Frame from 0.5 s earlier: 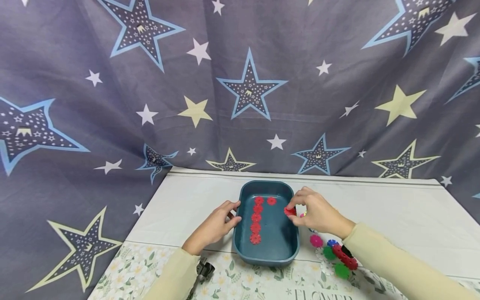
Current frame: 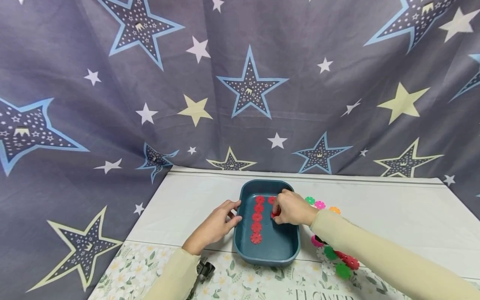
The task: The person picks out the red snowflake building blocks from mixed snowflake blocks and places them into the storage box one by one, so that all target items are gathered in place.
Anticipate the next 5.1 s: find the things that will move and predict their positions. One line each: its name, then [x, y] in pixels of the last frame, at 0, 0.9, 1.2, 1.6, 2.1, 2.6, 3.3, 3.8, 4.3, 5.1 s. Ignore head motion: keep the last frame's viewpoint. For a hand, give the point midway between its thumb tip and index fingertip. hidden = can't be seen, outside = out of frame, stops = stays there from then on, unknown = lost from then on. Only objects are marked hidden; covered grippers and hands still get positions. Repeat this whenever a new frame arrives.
red snowflake block: [353, 263] [353, 263] [353, 263] [353, 263] [353, 263] [352, 262] [352, 261] [352, 263] [352, 261] [292, 221]
right hand: [269, 216] [268, 215] [267, 214] [277, 207] [316, 225] [333, 254] [339, 260] [341, 270] [343, 264] [287, 223]

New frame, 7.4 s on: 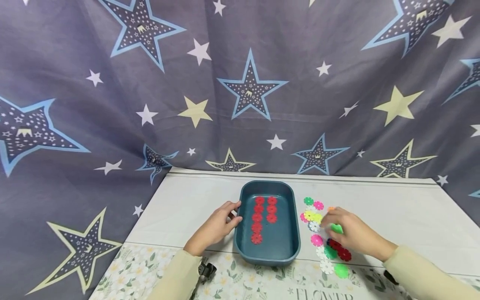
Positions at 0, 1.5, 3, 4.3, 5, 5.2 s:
red snowflake block: [334, 243] [338, 248] [272, 236] [271, 228] stops
right hand: [316, 229] [327, 249] [265, 237] [264, 232] [292, 212] [316, 228]

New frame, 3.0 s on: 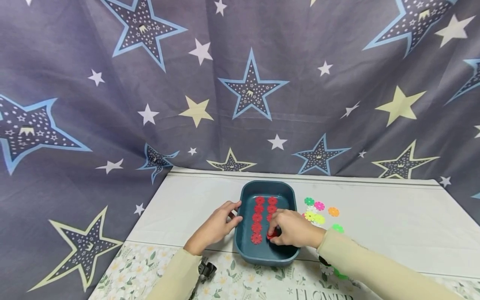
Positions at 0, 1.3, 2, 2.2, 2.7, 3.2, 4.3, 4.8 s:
red snowflake block: [345, 254] [345, 254] [345, 254] [345, 254] [345, 255] [344, 256] [347, 254] [324, 234]
right hand: [265, 237] [264, 232] [292, 212] [317, 229] [338, 261] [334, 258] [333, 252] [316, 236]

